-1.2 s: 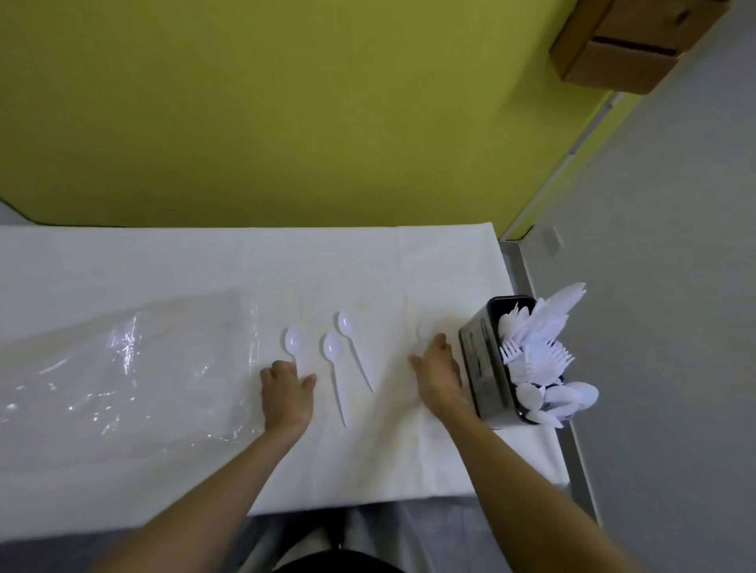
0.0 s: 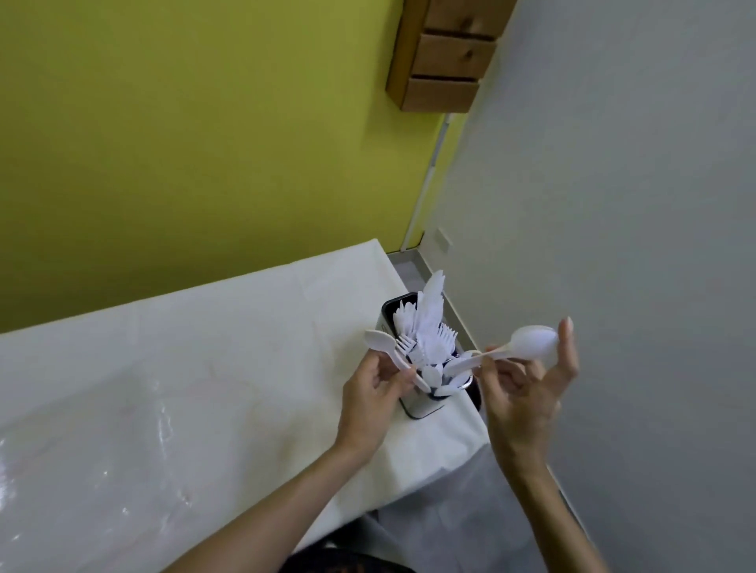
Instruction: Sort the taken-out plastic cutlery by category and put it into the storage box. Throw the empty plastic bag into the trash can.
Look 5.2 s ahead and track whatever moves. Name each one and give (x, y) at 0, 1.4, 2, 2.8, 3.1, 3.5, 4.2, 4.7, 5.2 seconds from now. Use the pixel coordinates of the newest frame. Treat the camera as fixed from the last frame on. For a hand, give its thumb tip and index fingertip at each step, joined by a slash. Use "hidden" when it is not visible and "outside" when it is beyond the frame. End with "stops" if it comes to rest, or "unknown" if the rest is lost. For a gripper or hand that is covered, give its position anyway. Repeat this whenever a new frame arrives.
metal cutlery storage box with black rim: (418, 357) (418, 357) (281, 297) (247, 301) stops
clear plastic bag: (83, 479) (83, 479) (83, 479) (83, 479) (83, 479) (255, 421) (269, 424) (108, 487) (155, 486)
left hand: (413, 370)/(406, 368) (382, 291)/(395, 296) (207, 273)/(232, 282) (177, 286)/(196, 296) (172, 418)/(139, 429) (277, 430)/(282, 379) (281, 429)/(245, 401) (154, 475)/(104, 488) (176, 475)/(184, 453)
right hand: (486, 360)/(567, 324) (410, 396)/(443, 384) (329, 298)/(326, 278) (292, 298)/(294, 280) (320, 344)/(326, 313) (346, 375)/(339, 354) (362, 404)/(382, 391) (229, 443)/(255, 437) (221, 452)/(226, 430)

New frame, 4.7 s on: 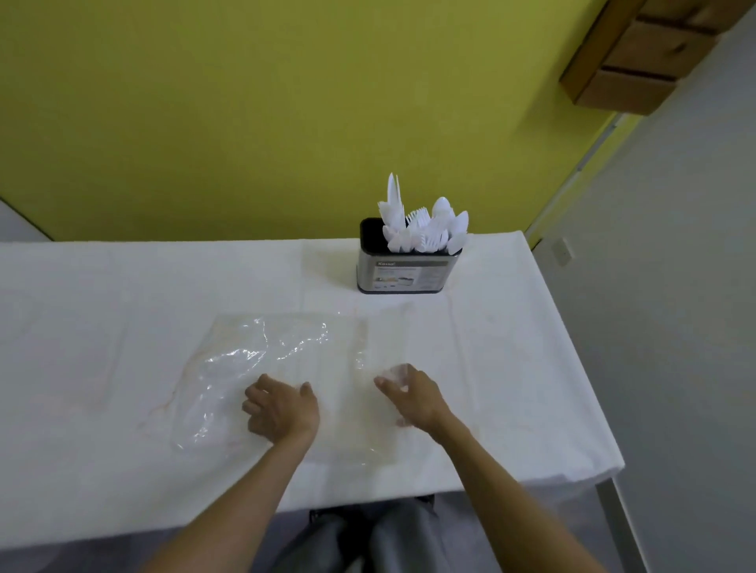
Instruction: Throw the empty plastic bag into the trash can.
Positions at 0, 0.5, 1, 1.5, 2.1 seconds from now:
clear plastic bag: (295, 380) (337, 390) (391, 382) outside (600, 385)
left hand: (305, 387)/(268, 383) (328, 391)/(328, 377) (372, 376)/(369, 360) (687, 324)/(679, 300) (591, 393)/(584, 400)
right hand: (376, 379)/(390, 383) (369, 385)/(370, 368) (401, 374)/(429, 365) (683, 332)/(680, 333) (599, 402)/(596, 408)

